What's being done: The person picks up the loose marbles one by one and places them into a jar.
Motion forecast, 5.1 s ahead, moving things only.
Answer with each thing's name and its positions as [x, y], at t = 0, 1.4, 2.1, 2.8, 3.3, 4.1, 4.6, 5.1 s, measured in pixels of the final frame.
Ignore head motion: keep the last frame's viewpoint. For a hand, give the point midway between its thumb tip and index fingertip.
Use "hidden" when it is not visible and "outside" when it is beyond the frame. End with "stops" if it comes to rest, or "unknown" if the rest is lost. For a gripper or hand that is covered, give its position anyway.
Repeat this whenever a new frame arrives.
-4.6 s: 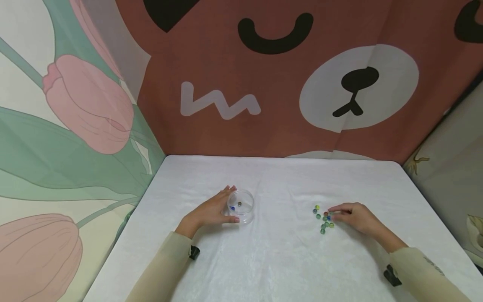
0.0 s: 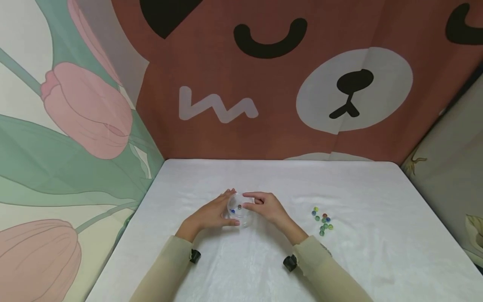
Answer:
right hand: [245, 201] [278, 212] [297, 218] [319, 219] [325, 222] [333, 226] stops

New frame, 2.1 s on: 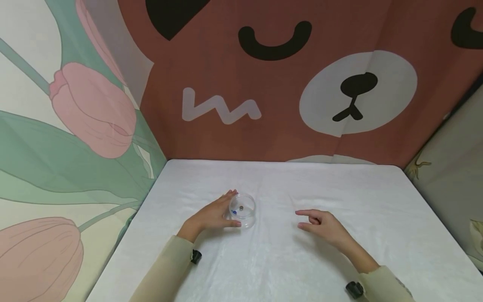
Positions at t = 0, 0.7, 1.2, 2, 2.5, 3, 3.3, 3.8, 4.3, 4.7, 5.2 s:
yellow-green glass marble: [332, 230] [332, 230] [332, 230] [332, 230] [332, 230] [332, 230] [332, 230] [332, 231] [330, 227] [324, 223] [313, 220]
right hand: [300, 220] [321, 222] [328, 225] [335, 229] [335, 231] [332, 231] [332, 232] [332, 232] [330, 229] [323, 224] [314, 221]

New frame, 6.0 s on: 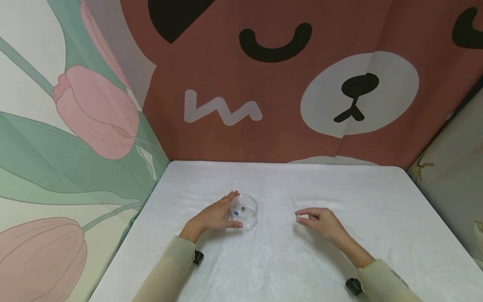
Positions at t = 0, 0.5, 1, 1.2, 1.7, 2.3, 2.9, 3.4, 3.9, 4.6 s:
yellow-green glass marble: [297, 217] [289, 215] [282, 212] [278, 212] [270, 209] [260, 204] [250, 205] [246, 205] [248, 213] [251, 225]
right hand: [299, 218] [290, 216] [283, 214] [280, 214] [271, 211] [260, 206] [250, 206] [247, 206] [248, 204] [260, 202]

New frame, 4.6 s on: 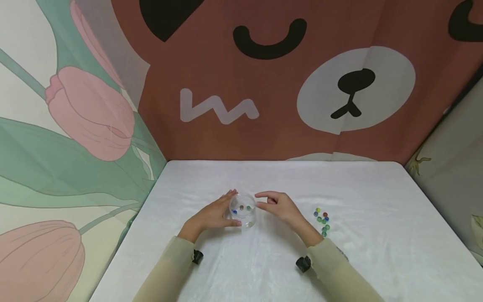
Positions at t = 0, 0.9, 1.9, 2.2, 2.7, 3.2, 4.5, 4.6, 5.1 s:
yellow swirl glass marble: [318, 210] [318, 210] [318, 210] [318, 210] [318, 210] [318, 210] [315, 206] [314, 205] [305, 205]
right hand: [258, 201] [290, 201] [318, 207] [318, 210] [317, 212] [318, 212] [316, 208] [315, 208] [307, 206]

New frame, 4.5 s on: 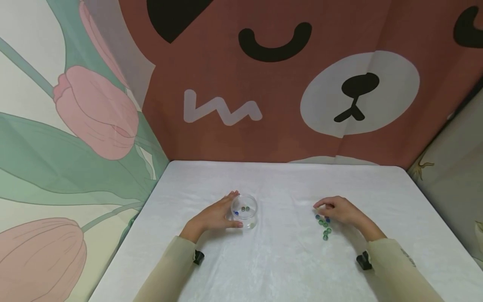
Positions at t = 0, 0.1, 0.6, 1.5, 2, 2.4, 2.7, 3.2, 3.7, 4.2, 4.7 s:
yellow swirl glass marble: [318, 209] [316, 208] [308, 207] [290, 207] [280, 208] [271, 208] [267, 208] [258, 206] [249, 205] [247, 207] hidden
right hand: [318, 211] [317, 211] [309, 209] [292, 210] [281, 210] [273, 210] [268, 210] [258, 208] [250, 207] stops

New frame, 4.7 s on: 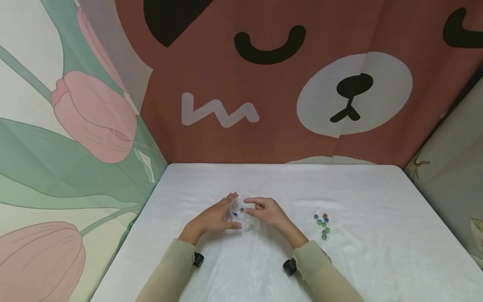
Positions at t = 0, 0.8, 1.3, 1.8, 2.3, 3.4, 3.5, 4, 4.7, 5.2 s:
right hand: [247, 206] [252, 207] [263, 209] [275, 213] [295, 219] [332, 230] [332, 231] [328, 230] stops

